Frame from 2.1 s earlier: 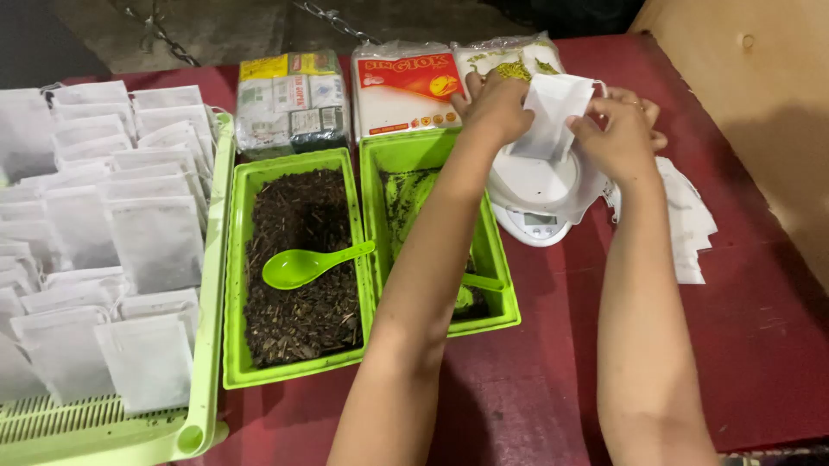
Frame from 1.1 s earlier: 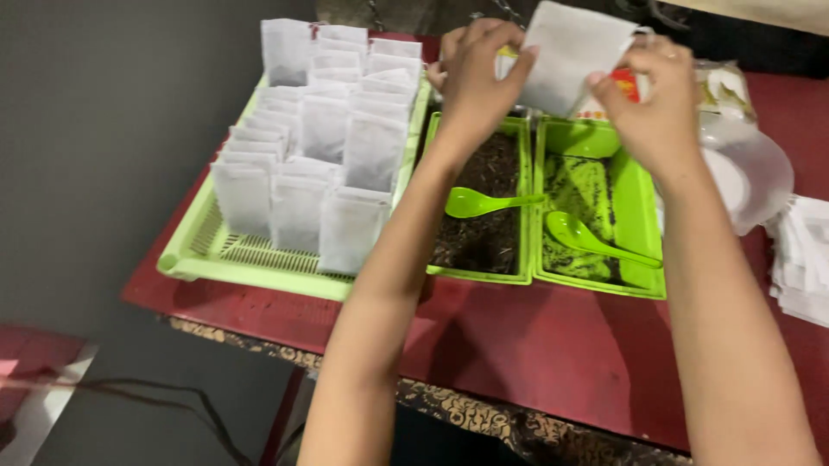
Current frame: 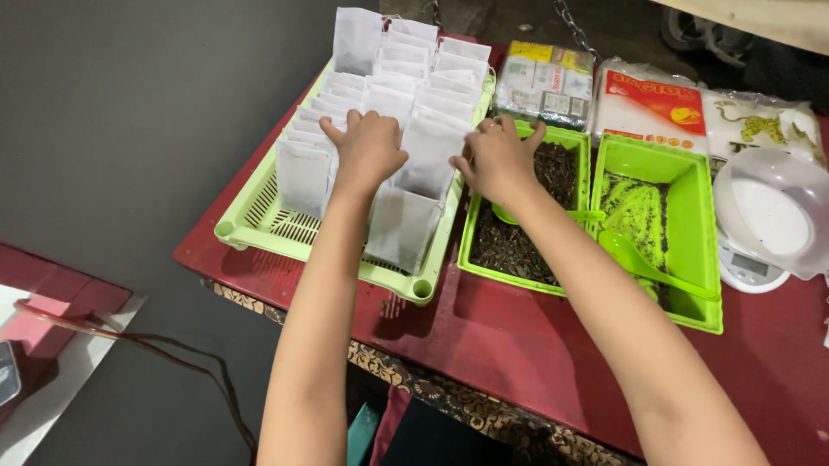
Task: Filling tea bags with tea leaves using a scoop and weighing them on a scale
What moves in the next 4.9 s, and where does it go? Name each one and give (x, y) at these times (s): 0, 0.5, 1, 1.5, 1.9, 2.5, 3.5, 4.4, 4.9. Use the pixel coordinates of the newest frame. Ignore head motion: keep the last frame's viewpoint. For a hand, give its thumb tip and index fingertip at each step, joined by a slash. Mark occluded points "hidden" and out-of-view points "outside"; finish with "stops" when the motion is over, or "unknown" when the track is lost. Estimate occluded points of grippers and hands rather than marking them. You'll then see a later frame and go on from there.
left hand: (399, 148)/(394, 149) (444, 135)/(430, 124) (677, 152)/(676, 130) outside outside outside outside outside outside
right hand: (461, 161)/(472, 159) (498, 138)/(508, 142) (716, 148)/(721, 144) outside outside outside outside outside outside

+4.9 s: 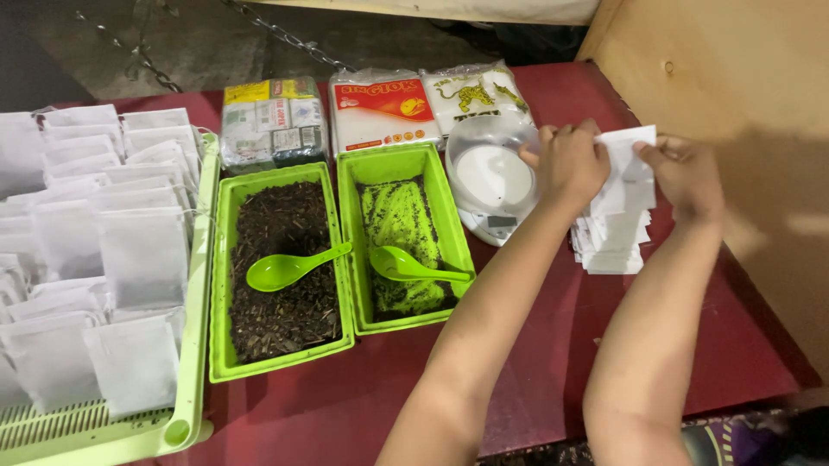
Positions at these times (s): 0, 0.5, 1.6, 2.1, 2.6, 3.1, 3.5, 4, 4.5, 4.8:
white filter tea bag: (626, 168) (566, 125) (323, 186) (322, 218) (334, 195) (334, 196) (327, 208) (305, 206) (317, 191) (312, 198)
left hand: (596, 147)/(597, 141) (532, 90)/(530, 73) (318, 174)/(314, 172) (335, 184)/(309, 187) (342, 199)/(318, 182) (334, 189)/(333, 185) (334, 194)/(318, 191) (319, 182)/(323, 187) (294, 183)/(303, 184) (344, 197)/(313, 127)
right hand: (637, 145)/(635, 152) (607, 83)/(604, 79) (340, 159)/(348, 149) (336, 180)/(340, 169) (339, 173)/(363, 158) (340, 179)/(357, 164) (326, 182)/(345, 172) (324, 201)/(317, 175) (358, 153)/(364, 141) (347, 159)/(351, 148)

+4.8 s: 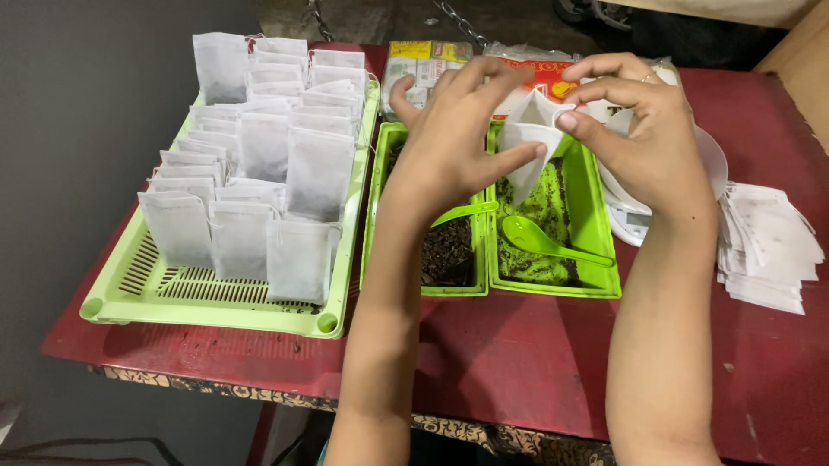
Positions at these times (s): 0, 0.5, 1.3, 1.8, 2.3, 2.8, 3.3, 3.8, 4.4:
white filter tea bag: (530, 142) (545, 144) (551, 113) (551, 131) (543, 122) (562, 105) (547, 114) (471, 126) (443, 132)
green plastic scoop spoon: (451, 215) (451, 215) (451, 215) (451, 215) (451, 215) (451, 215) (451, 215) (451, 215) (418, 199)
left hand: (544, 151)/(534, 79) (530, 122)/(531, 125) (525, 105)/(519, 110) (548, 155)/(524, 159) (540, 192)/(518, 89) (527, 177)/(499, 167) (532, 184)/(502, 60) (447, 167)/(442, 130) (425, 175)/(413, 140)
right hand: (561, 115)/(566, 106) (556, 128)/(558, 108) (563, 128)/(564, 108) (578, 103)/(584, 84) (578, 93)/(583, 78) (610, 70)/(611, 60) (590, 88)/(594, 69) (505, 179)/(512, 163) (476, 190)/(484, 182)

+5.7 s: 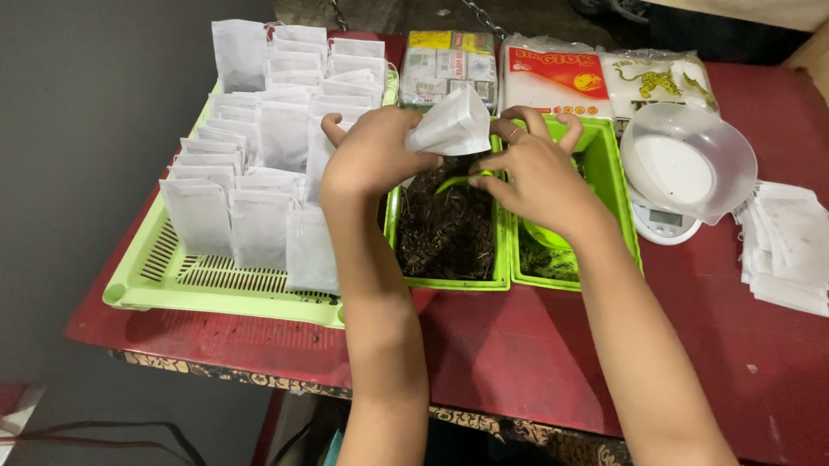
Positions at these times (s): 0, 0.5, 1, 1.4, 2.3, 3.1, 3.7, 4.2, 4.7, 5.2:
white filter tea bag: (452, 126) (451, 126) (449, 122) (455, 123) (449, 128) (455, 142) (462, 143) (437, 137) (477, 128) (533, 105)
green plastic scoop spoon: (456, 183) (479, 172) (468, 155) (463, 183) (503, 153) (548, 103) (538, 86) (520, 126) (473, 187) (473, 187)
left hand: (441, 162)/(426, 144) (439, 165)/(424, 144) (439, 162)/(424, 144) (445, 163)/(428, 151) (440, 169)/(426, 154) (447, 177)/(427, 169) (460, 165)/(443, 156) (439, 154)/(404, 164) (475, 155)/(444, 147) (521, 174)/(507, 133)
right hand: (483, 183)/(481, 178) (510, 168)/(507, 159) (489, 160)/(491, 150) (476, 177)/(477, 176) (541, 128)/(536, 134) (596, 73)/(596, 92) (568, 85)/(562, 77) (551, 105)/(549, 110) (512, 156)/(518, 138) (569, 88)/(571, 93)

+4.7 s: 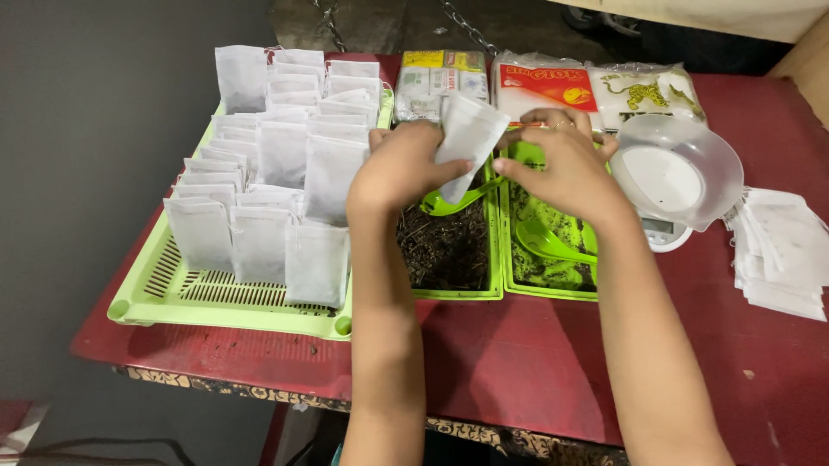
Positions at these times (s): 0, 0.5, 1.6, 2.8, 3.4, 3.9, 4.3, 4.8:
white filter tea bag: (466, 142) (517, 120) (538, 102) (520, 95) (527, 102) (529, 120) (531, 121) (543, 126)
left hand: (465, 168)/(436, 161) (510, 186)/(496, 147) (521, 170)/(508, 150) (499, 150)/(477, 158) (510, 164)/(489, 154) (516, 170)/(473, 161) (519, 187)/(482, 163) (518, 186)/(502, 146)
right hand: (501, 168)/(507, 152) (550, 104)/(553, 109) (522, 145)/(526, 137) (525, 149)/(524, 146) (522, 160)/(513, 145) (524, 155)/(518, 138) (528, 149)/(523, 131) (519, 154)/(523, 106)

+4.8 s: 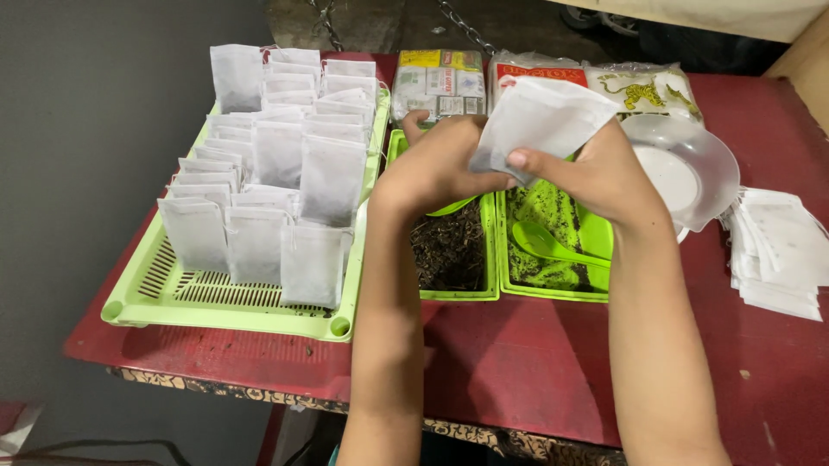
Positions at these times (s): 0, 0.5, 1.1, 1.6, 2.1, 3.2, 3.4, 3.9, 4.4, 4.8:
white filter tea bag: (539, 127) (530, 132) (531, 125) (522, 135) (523, 145) (514, 146) (514, 141) (500, 146) (495, 153) (487, 150)
left hand: (514, 187)/(498, 147) (521, 187)/(491, 161) (512, 185)/(492, 175) (503, 178)/(471, 163) (510, 136)/(503, 126) (486, 106)/(476, 113) (521, 142)/(512, 114) (488, 122)/(481, 127) (524, 196)/(516, 120) (483, 204)/(463, 176)
right hand: (514, 154)/(518, 107) (509, 155)/(513, 110) (501, 154)/(502, 120) (512, 141)/(509, 131) (507, 146)/(514, 126) (533, 122)/(538, 115) (525, 126)/(528, 117) (534, 124)/(539, 116) (523, 134)/(525, 121) (522, 128)/(524, 117)

